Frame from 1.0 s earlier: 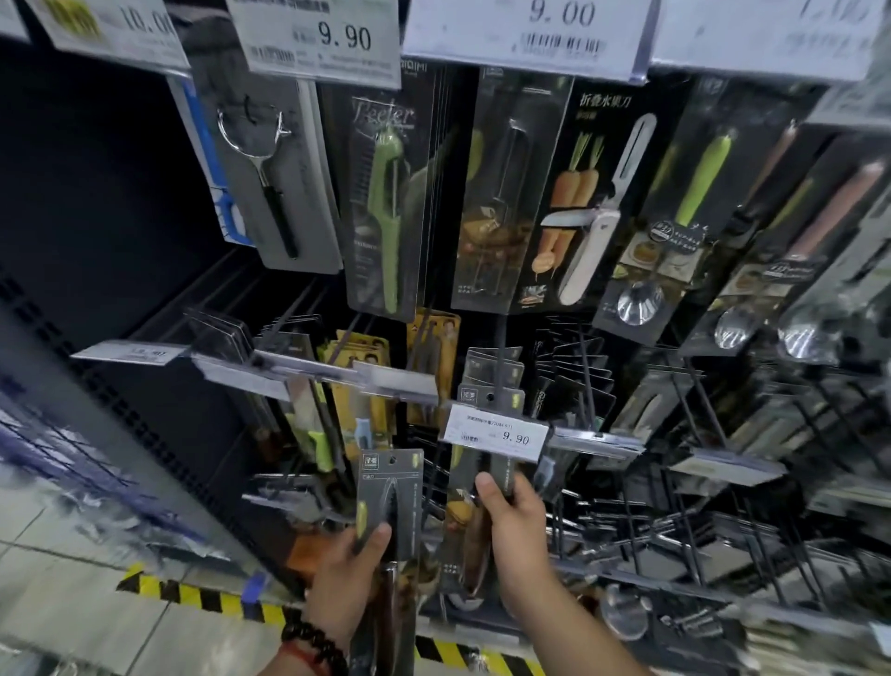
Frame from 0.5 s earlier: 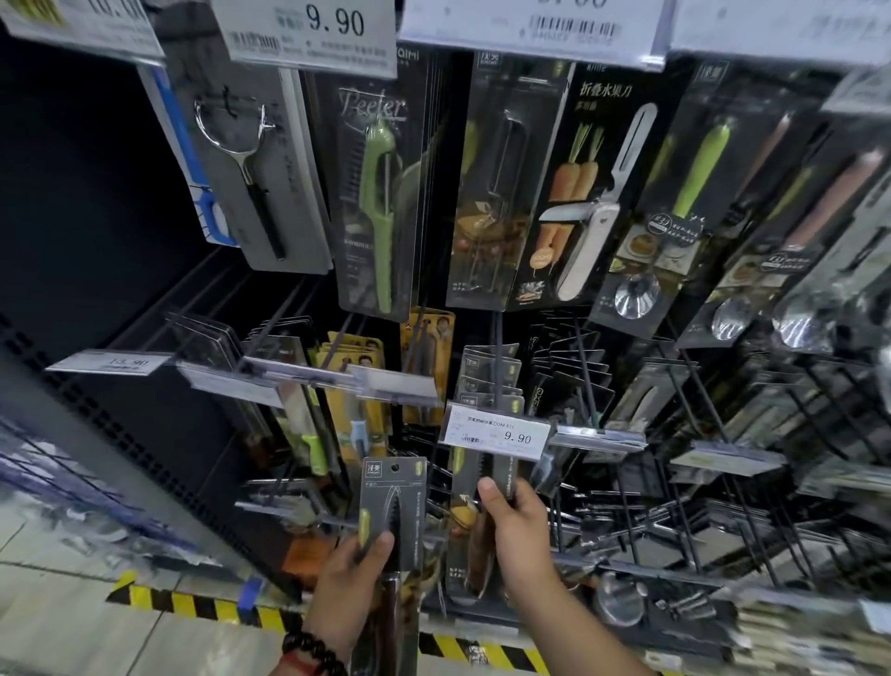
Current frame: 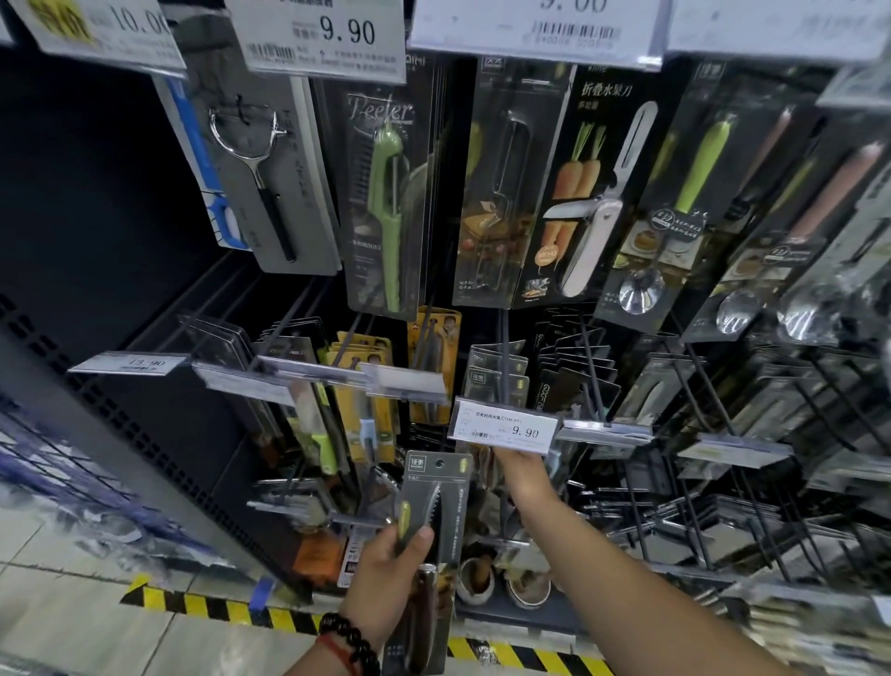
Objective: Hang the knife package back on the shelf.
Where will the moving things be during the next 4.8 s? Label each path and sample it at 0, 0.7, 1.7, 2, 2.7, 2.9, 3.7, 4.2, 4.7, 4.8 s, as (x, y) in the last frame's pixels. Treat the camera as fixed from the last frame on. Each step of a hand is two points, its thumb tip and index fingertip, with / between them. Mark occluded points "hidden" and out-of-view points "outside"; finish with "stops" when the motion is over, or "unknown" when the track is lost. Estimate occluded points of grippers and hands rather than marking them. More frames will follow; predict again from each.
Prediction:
gray carded knife package: (427, 557) (479, 542) (496, 526) (491, 525) (487, 532) (490, 523) (488, 507) stops
left hand: (428, 523)/(433, 528) (465, 501)/(451, 489) (436, 400)/(419, 350) (435, 399)/(419, 351) (435, 400)/(419, 353) (434, 399)/(418, 353) (436, 397)/(418, 353) (475, 430)/(430, 338) (479, 427)/(436, 337) (489, 427)/(443, 337)
right hand: (491, 428)/(488, 429) (498, 497)/(487, 492) (506, 460)/(492, 454) (503, 456)/(488, 456) (506, 448)/(491, 454) (506, 452)/(493, 460) (502, 447)/(492, 451) (501, 453)/(501, 469) (502, 453)/(497, 435) (500, 453)/(494, 433)

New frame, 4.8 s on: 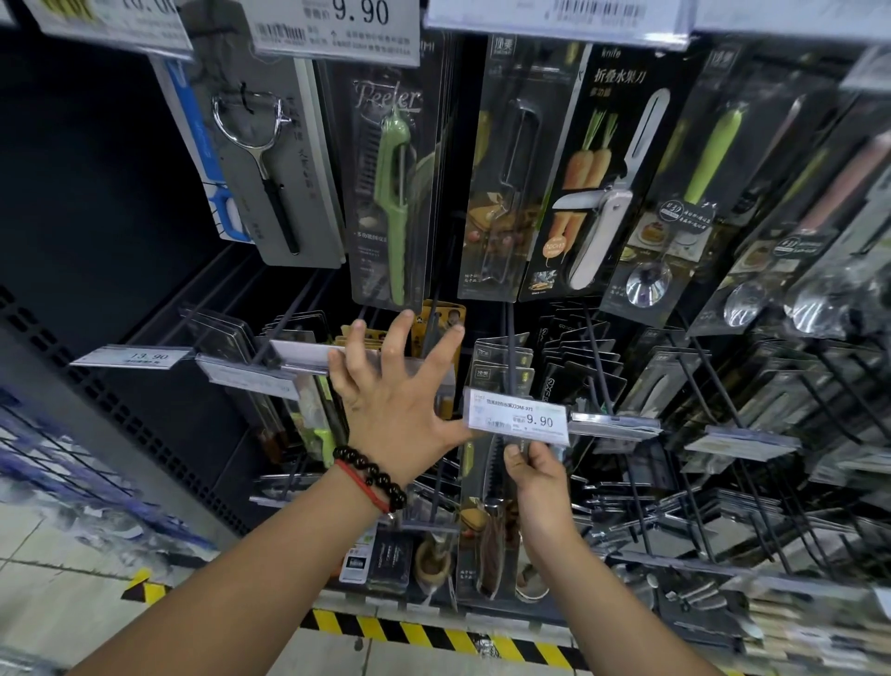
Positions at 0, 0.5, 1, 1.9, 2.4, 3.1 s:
gray carded knife package: (489, 505) (492, 504) (492, 516) (490, 483) (489, 472) (489, 431)
white 9.90 price tag holder: (517, 417) (523, 385) (524, 383) (526, 380) (527, 379) (519, 399)
left hand: (496, 420)/(450, 330) (495, 367)/(451, 345) (495, 370)/(453, 346) (497, 370)/(454, 357) (494, 369)/(453, 355) (470, 397)/(443, 345)
right hand: (505, 447)/(499, 427) (503, 449)/(491, 441) (509, 455)/(500, 468) (504, 435)/(509, 424) (503, 424)/(489, 424) (528, 436)/(522, 441)

